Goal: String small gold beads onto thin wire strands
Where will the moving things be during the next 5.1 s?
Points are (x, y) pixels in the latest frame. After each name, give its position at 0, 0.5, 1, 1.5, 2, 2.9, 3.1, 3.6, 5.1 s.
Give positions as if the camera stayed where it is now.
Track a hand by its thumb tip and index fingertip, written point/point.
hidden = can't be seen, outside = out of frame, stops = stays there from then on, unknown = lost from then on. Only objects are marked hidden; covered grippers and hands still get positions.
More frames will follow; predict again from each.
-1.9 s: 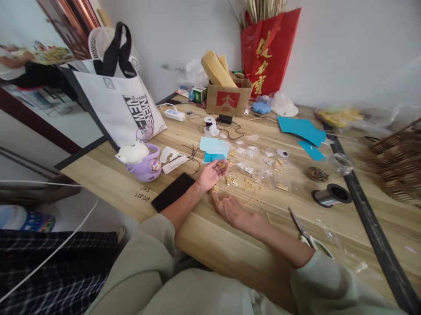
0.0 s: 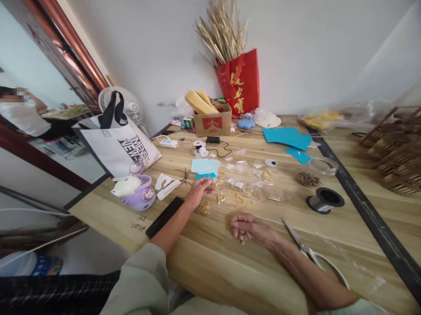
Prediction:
small clear bag of gold findings: (212, 186) (205, 179) stops
left hand: (213, 181)/(211, 182) (205, 179)/(206, 179) (209, 179)/(210, 180) (210, 179)/(215, 175) (234, 205)/(239, 216) (225, 201)/(231, 206) (222, 199)/(242, 202) (219, 197)/(241, 200) (218, 196)/(240, 199)

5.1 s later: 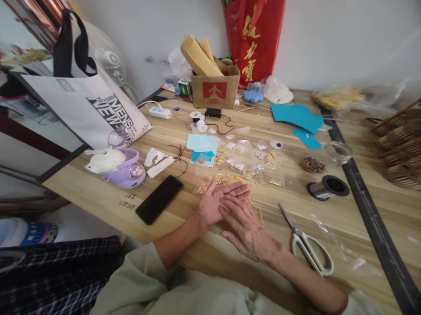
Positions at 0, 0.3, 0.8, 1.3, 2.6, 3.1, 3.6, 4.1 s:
left hand: (217, 178)/(242, 183) (217, 178)/(242, 184) (217, 179)/(243, 185) (217, 179)/(243, 186) (219, 180)/(245, 186) (222, 183)/(250, 192) (222, 183)/(249, 190) (220, 182)/(247, 188)
right hand: (222, 233)/(218, 210) (222, 233)/(217, 210) (221, 232)/(216, 210) (224, 230)/(220, 210) (231, 216)/(222, 207) (228, 216)/(223, 214) (232, 214)/(227, 213) (232, 213)/(228, 212)

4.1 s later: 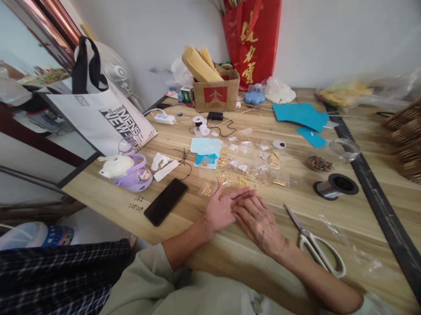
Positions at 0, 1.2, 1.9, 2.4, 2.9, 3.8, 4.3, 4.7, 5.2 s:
left hand: (223, 183)/(250, 189) (219, 180)/(249, 184) (218, 180)/(248, 185) (219, 180)/(247, 184) (217, 178)/(244, 180) (201, 182)/(224, 179) stops
right hand: (236, 213)/(232, 212) (235, 223)/(228, 213) (234, 224)/(227, 215) (234, 224)/(227, 214) (245, 212)/(241, 209) (225, 255)/(226, 232) (226, 245)/(221, 228) (218, 208)/(215, 207) (220, 208)/(217, 208)

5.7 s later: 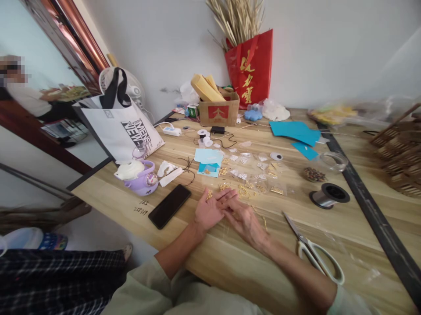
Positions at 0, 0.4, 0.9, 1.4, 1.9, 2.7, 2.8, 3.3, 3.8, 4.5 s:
left hand: (208, 188)/(231, 189) (202, 185)/(222, 184) (202, 185)/(223, 183) (203, 186)/(223, 185) (205, 187)/(226, 186) (229, 187)/(249, 191) (228, 187)/(248, 191) (225, 189)/(241, 191) (230, 190)/(234, 190) (232, 191)/(234, 190)
right hand: (224, 211)/(220, 212) (230, 243)/(227, 246) (230, 238)/(228, 240) (231, 236)/(231, 236) (231, 235)/(231, 239) (234, 213)/(226, 207) (234, 213)/(226, 205) (231, 213)/(222, 206) (241, 195)/(241, 197) (243, 200)/(238, 193)

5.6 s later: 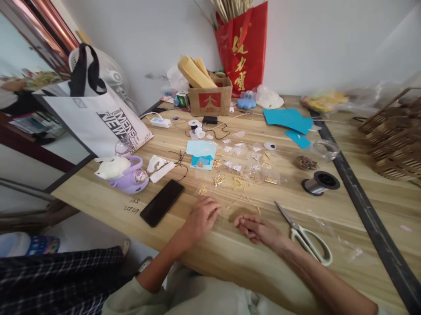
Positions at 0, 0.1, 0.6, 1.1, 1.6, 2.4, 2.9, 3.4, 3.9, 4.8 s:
thin wire strand with gold beads: (249, 201) (249, 201) (249, 201) (249, 201) (249, 201) (254, 202) (254, 202) (256, 203) (255, 201) (259, 196)
left hand: (220, 211)/(226, 211) (218, 219)/(226, 214) (219, 226)/(226, 214) (217, 224)/(224, 213) (217, 223)/(223, 211) (239, 218)/(242, 201) (244, 211)/(248, 197) (245, 206)/(251, 196) (238, 196)/(243, 184) (240, 200)/(244, 199)
right hand: (237, 221)/(235, 226) (237, 225)/(230, 228) (246, 226)/(228, 207) (247, 228)/(228, 207) (273, 237)/(249, 210) (287, 247)/(263, 221) (285, 245)/(260, 219) (292, 252)/(265, 225) (286, 250)/(263, 223) (247, 221)/(234, 215)

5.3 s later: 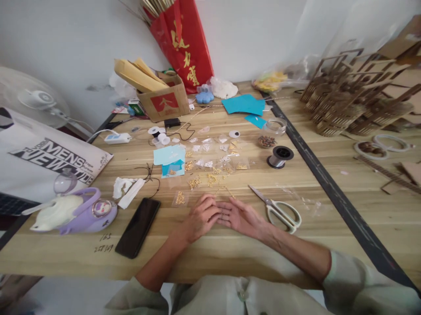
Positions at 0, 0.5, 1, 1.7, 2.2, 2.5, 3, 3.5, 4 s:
left hand: (219, 214)/(222, 215) (221, 216)/(223, 216) (221, 213)/(224, 216) (224, 215)/(228, 214) (222, 216)/(225, 216) (220, 212)/(223, 215) (217, 205)/(218, 207) (211, 198)/(208, 200) (213, 203)/(211, 202)
right hand: (228, 197)/(214, 205) (229, 194)/(215, 205) (230, 193)/(215, 203) (230, 192)/(216, 203) (230, 193)/(215, 205) (231, 192)/(215, 204) (227, 204)/(215, 205) (223, 218)/(215, 218) (219, 221)/(223, 223)

